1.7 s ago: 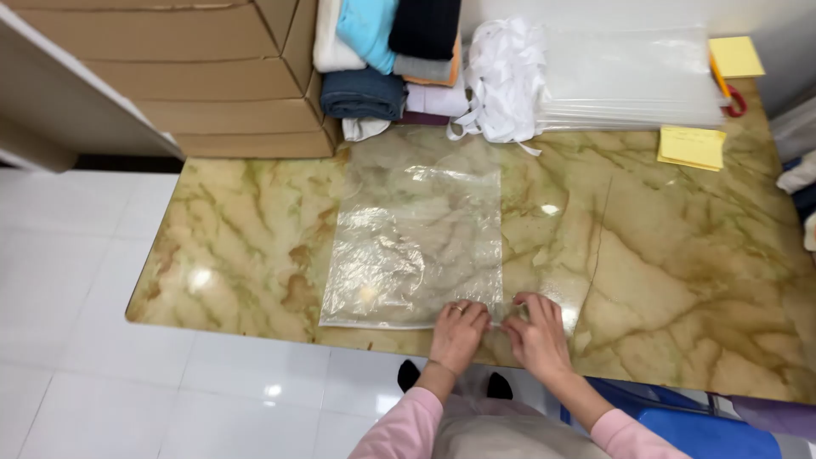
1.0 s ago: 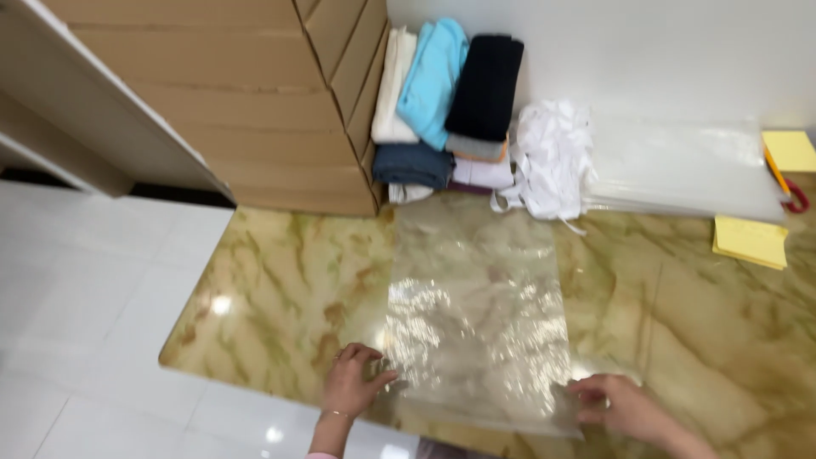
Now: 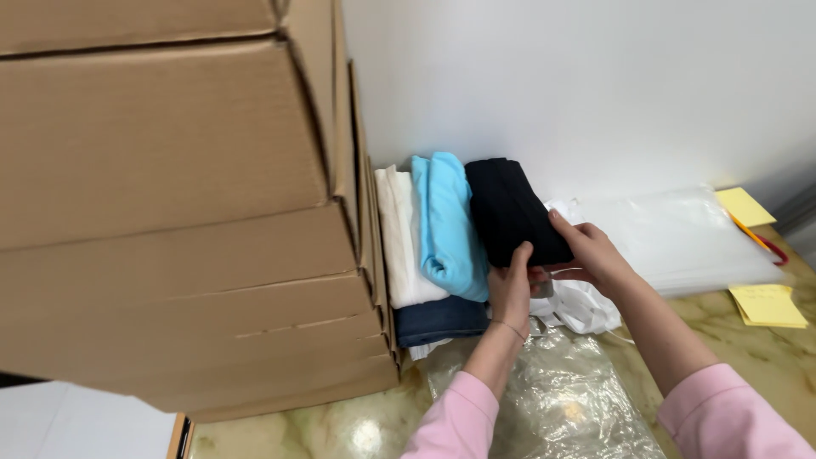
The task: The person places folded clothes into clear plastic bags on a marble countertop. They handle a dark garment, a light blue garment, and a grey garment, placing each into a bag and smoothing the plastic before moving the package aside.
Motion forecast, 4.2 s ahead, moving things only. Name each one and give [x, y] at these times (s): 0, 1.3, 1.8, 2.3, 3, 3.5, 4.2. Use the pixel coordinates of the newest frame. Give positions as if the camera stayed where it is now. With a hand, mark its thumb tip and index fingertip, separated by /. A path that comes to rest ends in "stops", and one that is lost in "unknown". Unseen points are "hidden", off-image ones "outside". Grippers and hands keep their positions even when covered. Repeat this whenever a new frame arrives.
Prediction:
clear plastic zip bag: [555, 402] outside outside outside outside outside outside
folded black garment: [514, 213] outside outside outside [539, 373] [540, 385] [540, 385]
left hand: [533, 240]/[529, 254] outside outside outside outside outside outside
right hand: [547, 208]/[561, 235] outside outside outside [556, 400]/[573, 397] outside outside

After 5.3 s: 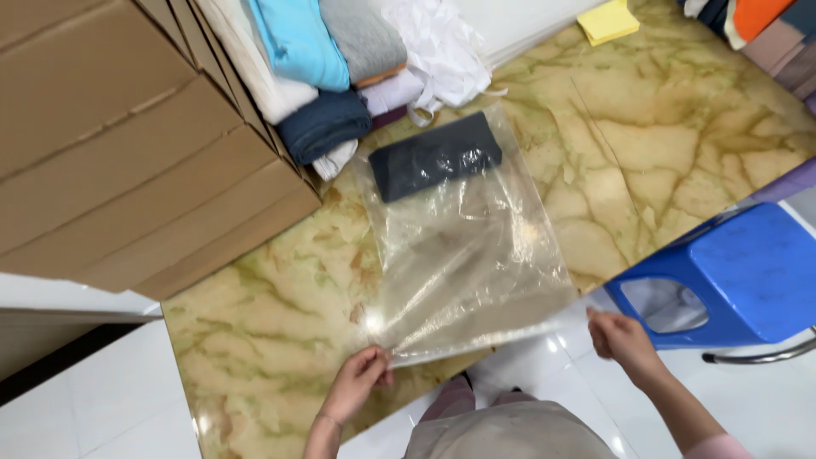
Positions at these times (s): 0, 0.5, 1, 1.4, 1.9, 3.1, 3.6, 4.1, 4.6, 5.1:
clear plastic zip bag: [465, 236] [474, 244] [470, 236] [478, 229] [471, 237] [467, 228] [475, 249] [436, 163] [447, 255] [438, 246]
folded black garment: [435, 156] [435, 156] [437, 162] [461, 205] [462, 222] [459, 217] [465, 236] [433, 168] [435, 232] [426, 228]
left hand: [387, 356]/[388, 371] [394, 310]/[386, 287] [389, 294]/[424, 265] [400, 265]/[404, 277] [391, 272]/[393, 286] [447, 206]/[423, 177] [378, 215]/[366, 218] [320, 192]/[310, 183] [398, 351]/[390, 332] [431, 246]/[398, 218]
right hand: [588, 310]/[607, 340] [575, 249]/[590, 209] [545, 243]/[519, 226] [582, 241]/[576, 251] [557, 221]/[565, 243] [472, 202]/[471, 172] [515, 170]/[529, 168] [534, 101]/[537, 98] [556, 260]/[540, 251] [440, 234]/[435, 198]

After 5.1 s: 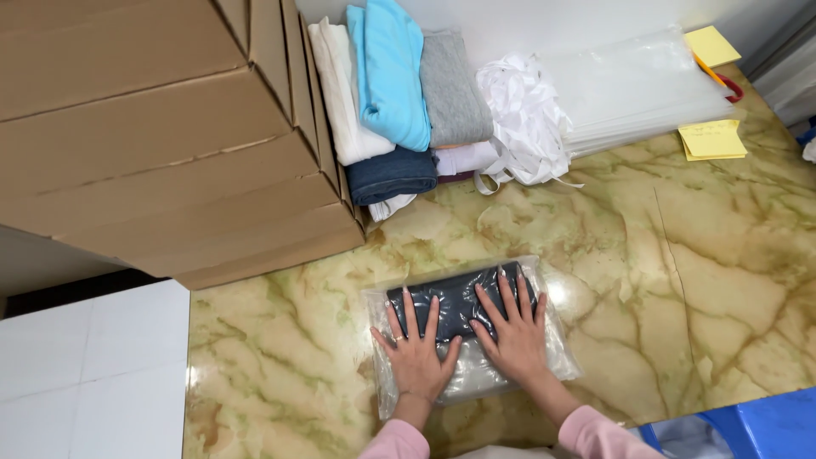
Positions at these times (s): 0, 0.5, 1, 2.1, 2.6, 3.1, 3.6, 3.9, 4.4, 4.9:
clear plastic zip bag: [468, 334] [472, 337] [476, 336] [478, 337] [476, 337] [473, 335] [474, 336] [473, 336] [453, 344] [334, 380]
folded black garment: [459, 303] [461, 305] [468, 306] [469, 309] [468, 309] [465, 307] [466, 307] [465, 305] [443, 317] [320, 356]
left hand: [460, 335]/[436, 297] [462, 337]/[437, 298] [371, 358]/[374, 356] [380, 357]/[380, 372] [378, 355]/[380, 367] [376, 354]/[377, 368] [377, 355]/[378, 367] [376, 343]/[379, 365] [349, 350]/[349, 357] [219, 401]/[223, 412]
right hand: [473, 324]/[478, 286] [474, 326]/[480, 288] [550, 268]/[555, 274] [537, 259]/[544, 273] [539, 273]/[546, 281] [530, 266]/[536, 268] [553, 248]/[547, 265] [535, 264]/[542, 273] [544, 261]/[549, 265] [519, 302]/[526, 311]

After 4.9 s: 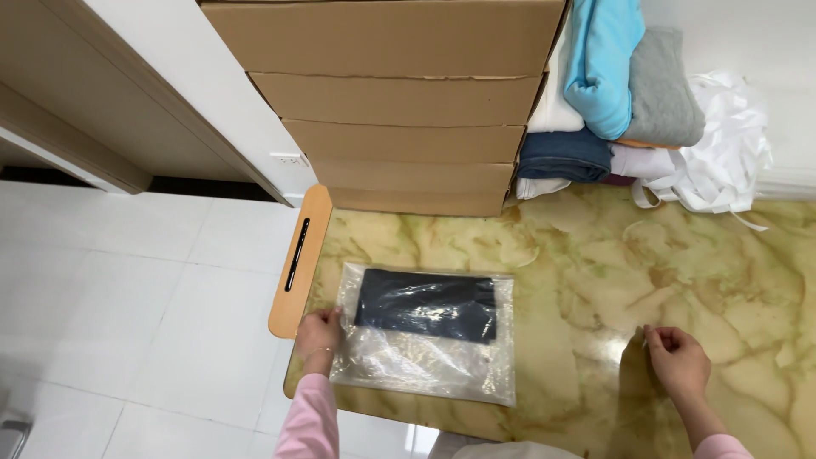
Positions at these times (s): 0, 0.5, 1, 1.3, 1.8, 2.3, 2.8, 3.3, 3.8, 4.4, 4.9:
clear plastic zip bag: [425, 333] [410, 329] [405, 310] stops
clear plastic zip bag: hidden hidden hidden hidden outside outside outside [737, 382] [759, 431] outside outside
left hand: [338, 307]/[335, 319] [359, 291]/[342, 280] [590, 359]/[589, 334] [634, 321]/[613, 278] [664, 295]/[639, 242] [660, 303]/[610, 253] [671, 254]/[641, 249] [629, 355]/[630, 353] outside outside/[811, 367] [721, 198]/[715, 208]
right hand: [648, 326]/[650, 338] [619, 329]/[619, 334] [664, 351]/[654, 355] [742, 352]/[731, 356] outside outside outside [697, 447]/[692, 420] [725, 425]/[712, 436] outside outside

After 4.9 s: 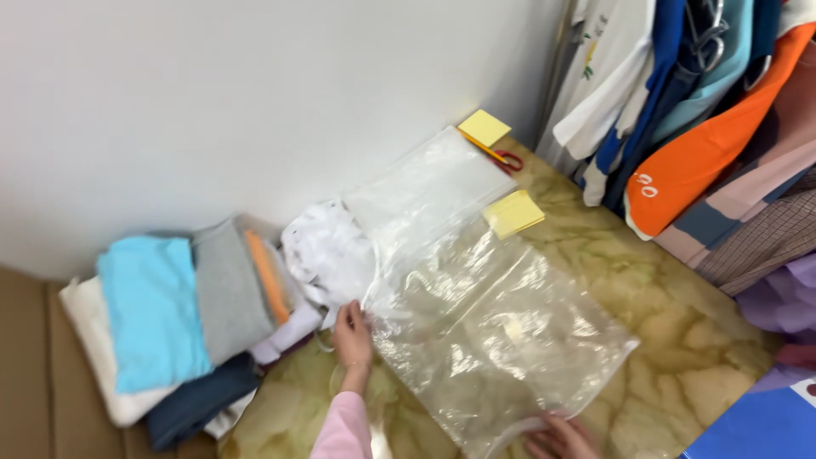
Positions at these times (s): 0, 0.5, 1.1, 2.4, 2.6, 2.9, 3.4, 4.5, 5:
clear plastic zip bag: [491, 331] [495, 306] [476, 316] [482, 302] [477, 325] stops
folded light blue garment: [153, 310] [153, 310] [153, 310] [153, 310] [153, 310] [153, 310] [176, 300] outside outside
left hand: [355, 304]/[364, 307] [530, 408]/[522, 377] [619, 361]/[608, 344] [461, 454]/[452, 455] [450, 458]/[434, 434] [298, 434]/[292, 432] [172, 335]/[166, 334] [535, 447]/[559, 436] outside/[577, 400]
right hand: [546, 416]/[550, 409] [585, 402]/[579, 409] [633, 353]/[625, 343] [618, 341]/[618, 334] [562, 314]/[552, 293] [272, 328]/[268, 308] [191, 313]/[225, 293] outside/[590, 449] [640, 417]/[663, 377]

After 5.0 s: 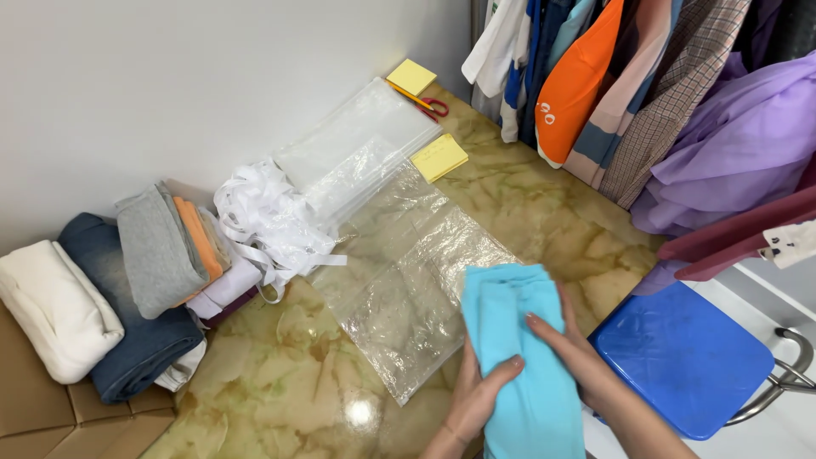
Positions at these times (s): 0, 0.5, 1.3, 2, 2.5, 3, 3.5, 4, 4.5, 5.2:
clear plastic zip bag: [402, 268] [407, 265] [394, 265] [381, 286] [415, 289] [448, 292] [450, 286] [436, 301] [447, 299] [450, 313]
folded light blue garment: [523, 363] [539, 360] [494, 387] [442, 378] [438, 346] [440, 329] [428, 274] [385, 236] [382, 223] [382, 242]
left hand: [518, 357]/[482, 310] [491, 323]/[474, 304] [410, 306]/[414, 312] [424, 350]/[430, 332] [451, 347]/[448, 333] [436, 364]/[435, 351] [424, 405]/[425, 404] [408, 442]/[408, 440] [428, 442]/[422, 446] [423, 454]/outside
right hand: [531, 314]/[561, 283] [552, 336]/[543, 325] [481, 359]/[480, 350] [435, 342]/[429, 336] [459, 305]/[455, 293] [446, 297]/[441, 277] [448, 251]/[449, 255] [410, 228]/[406, 226] [392, 228]/[413, 221] outside

